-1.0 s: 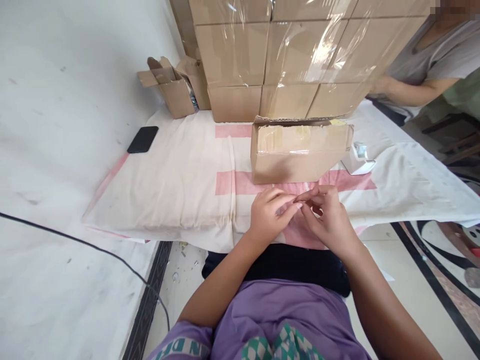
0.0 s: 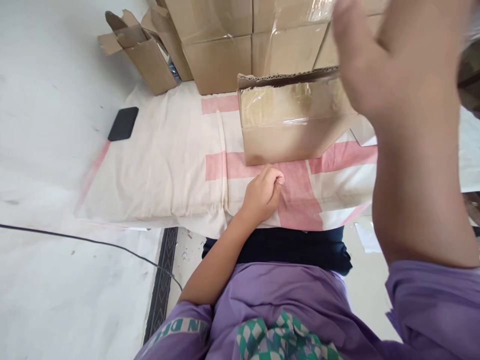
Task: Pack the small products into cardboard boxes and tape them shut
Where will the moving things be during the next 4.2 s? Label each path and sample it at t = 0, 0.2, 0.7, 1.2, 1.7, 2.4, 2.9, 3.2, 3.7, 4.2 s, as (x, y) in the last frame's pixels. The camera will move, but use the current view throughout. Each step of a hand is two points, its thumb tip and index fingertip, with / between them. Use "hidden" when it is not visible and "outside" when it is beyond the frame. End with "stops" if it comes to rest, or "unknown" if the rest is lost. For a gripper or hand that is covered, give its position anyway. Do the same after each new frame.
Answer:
small cardboard box: (294, 118) (285, 124) (290, 119) (292, 122) (302, 121) (297, 127) (300, 130) (316, 125) outside outside
strip of clear tape: hidden hidden hidden hidden (261, 97) (259, 106) (271, 99) hidden hidden hidden
left hand: (282, 177)/(282, 184) (283, 179)/(283, 186) (287, 183)/(286, 188) (285, 174)/(283, 180) (261, 96)/(250, 105) (267, 105)/(248, 100) (265, 100)/(246, 97) (265, 101)/(246, 98) (249, 89)/(250, 87) (216, 93)/(210, 92)
right hand: (295, 143)/(292, 133) (278, 110)/(274, 99) (274, 91)/(268, 83) (276, 90)/(268, 85) (274, 91)/(269, 86) (275, 96)/(271, 89) (297, 94)/(294, 84) (336, 141)/(352, 77) (453, 137)/outside (445, 46)/outside

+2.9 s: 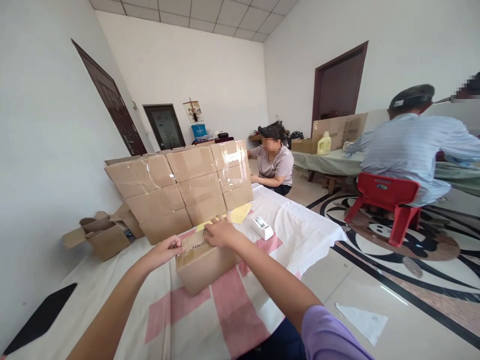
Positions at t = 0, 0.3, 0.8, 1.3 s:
small cardboard box: (206, 258) (209, 256) (248, 221) (264, 184)
left hand: (187, 247)/(177, 247) (186, 249)/(176, 249) (178, 243)/(182, 237) (159, 246)/(157, 244)
right hand: (205, 237)/(205, 230) (232, 253)/(228, 220) (264, 237)/(280, 205) (265, 192)/(281, 182)

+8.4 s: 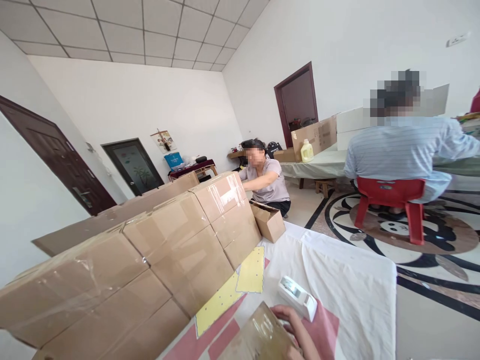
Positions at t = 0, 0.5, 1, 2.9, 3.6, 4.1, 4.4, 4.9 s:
small cardboard box: hidden (238, 357) outside outside outside outside outside outside
strip of clear tape: hidden hidden hidden hidden outside outside outside (229, 354)

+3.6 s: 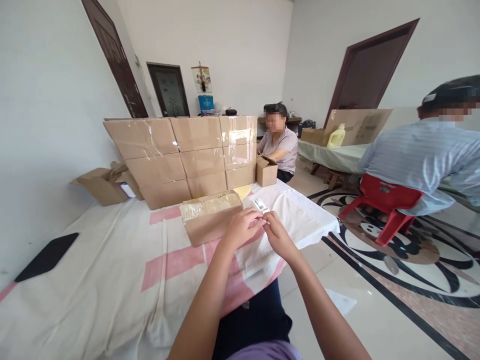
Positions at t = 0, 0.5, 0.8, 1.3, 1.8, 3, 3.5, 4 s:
small cardboard box: (212, 218) (212, 218) (214, 217) (215, 216) (215, 215) (234, 225) (285, 179) (216, 159)
strip of clear tape: (263, 219) (244, 201) (213, 197) (212, 200) (213, 200) hidden hidden hidden
left hand: (265, 221)/(265, 222) (226, 202)/(229, 207) (199, 197)/(197, 202) (201, 203)/(195, 207) (201, 209)/(193, 208) (208, 207)/(208, 196) (148, 212)/(148, 222) (118, 201)/(100, 199)
right hand: (265, 220)/(262, 226) (259, 201)/(262, 191) (225, 196)/(230, 183) (227, 191)/(234, 189) (227, 190)/(231, 190) (254, 233)/(257, 211) (282, 180)/(298, 171) (186, 187)/(185, 175)

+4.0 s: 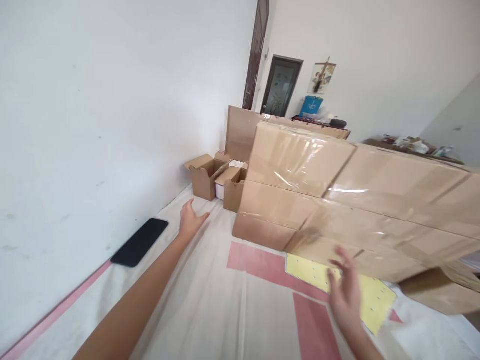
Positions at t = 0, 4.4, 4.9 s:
small cardboard box: (207, 177) outside outside
left hand: (208, 211)/(195, 199) outside/(296, 323) outside/(295, 319)

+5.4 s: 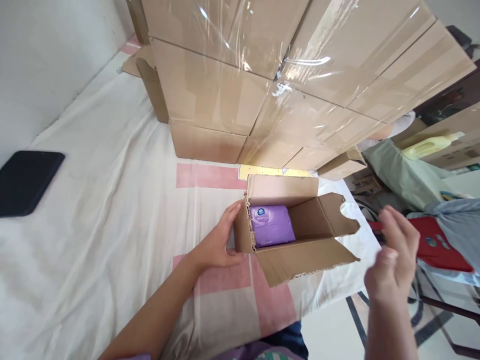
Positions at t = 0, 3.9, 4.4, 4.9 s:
small cardboard box: (289, 226) hidden (273, 218) (285, 228)

